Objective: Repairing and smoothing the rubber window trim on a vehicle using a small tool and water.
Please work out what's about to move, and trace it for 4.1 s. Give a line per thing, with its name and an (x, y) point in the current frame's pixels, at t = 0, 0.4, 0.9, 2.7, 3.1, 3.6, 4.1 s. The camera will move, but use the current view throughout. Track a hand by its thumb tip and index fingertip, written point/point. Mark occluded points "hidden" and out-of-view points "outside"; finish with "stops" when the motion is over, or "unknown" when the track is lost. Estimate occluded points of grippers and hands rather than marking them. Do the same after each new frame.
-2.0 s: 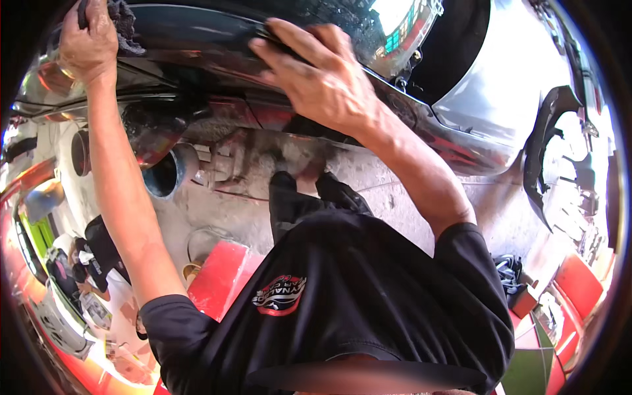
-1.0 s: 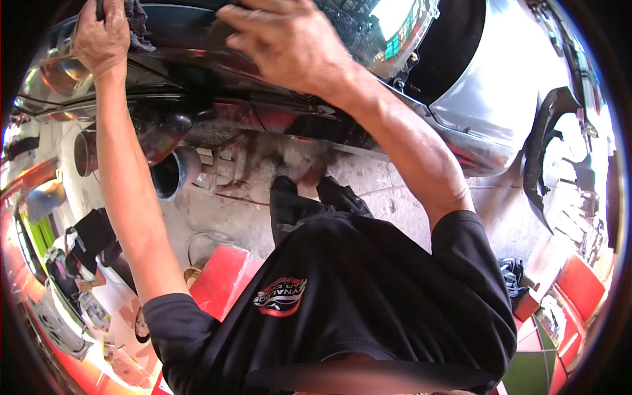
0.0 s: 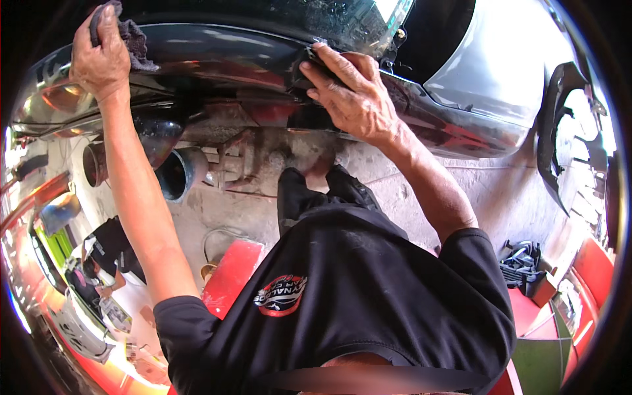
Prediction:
small black sanding block: (314, 63) (298, 50) (315, 56) (288, 54) (271, 40) (271, 44) (179, 27)
right hand: (312, 95)/(300, 68) (295, 77)/(289, 47) (315, 70)/(308, 43) (298, 67)/(287, 39) (289, 56)/(278, 32) (274, 58)/(261, 32) (198, 43)/(186, 22)

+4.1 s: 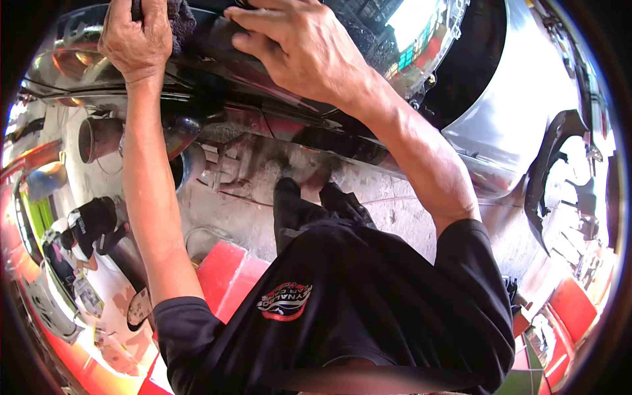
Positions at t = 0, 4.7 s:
small black sanding block: (235, 24) (296, 50)
right hand: (252, 48)/(243, 20) (293, 89)/(278, 62)

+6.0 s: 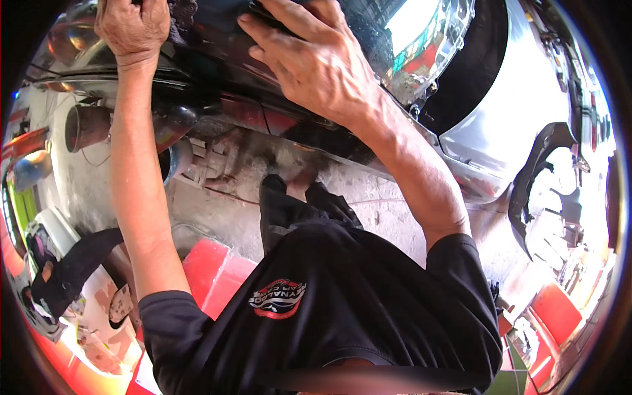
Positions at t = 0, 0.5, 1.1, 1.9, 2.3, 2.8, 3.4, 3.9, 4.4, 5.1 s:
small black sanding block: (263, 13) (260, 15) (279, 23) (313, 52) (377, 37) (393, 87) (351, 75) (316, 42) (331, 58) (352, 78)
left hand: outside outside outside outside outside (348, 69)/(345, 49) outside outside outside outside
right hand: (268, 65)/(252, 33) (245, 50)/(231, 21) (280, 72)/(268, 42) (302, 85)/(292, 54) (364, 41)/(371, 11) (386, 103)/(396, 76) (336, 102)/(334, 75) (311, 89)/(309, 59) (313, 89)/(311, 57) (334, 105)/(330, 76)

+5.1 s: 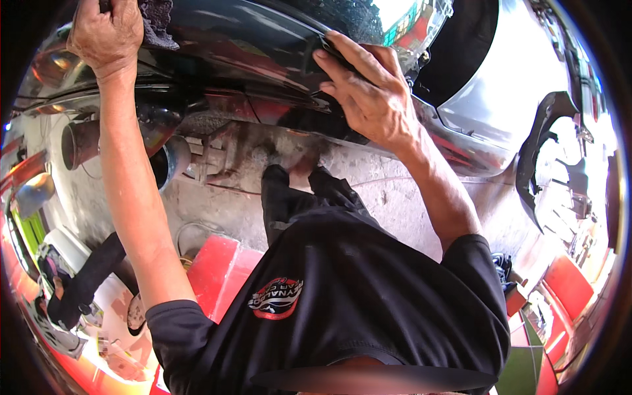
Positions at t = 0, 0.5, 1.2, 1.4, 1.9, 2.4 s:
small black sanding block: (331, 51) (302, 35) (279, 15) (392, 28) (386, 66) (344, 58)
right hand: (317, 82)/(306, 53) (303, 81)/(295, 51) (285, 55)/(277, 24) (377, 38)/(388, 7) (381, 84)/(393, 57) (333, 96)/(331, 66)

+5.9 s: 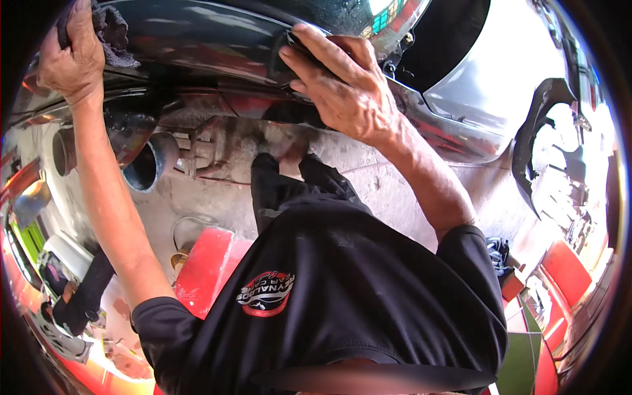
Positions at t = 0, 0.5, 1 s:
small black sanding block: (298, 46) (274, 33) (255, 25)
right hand: (291, 83)/(277, 53) (276, 76)/(260, 49) (261, 67)/(242, 41)

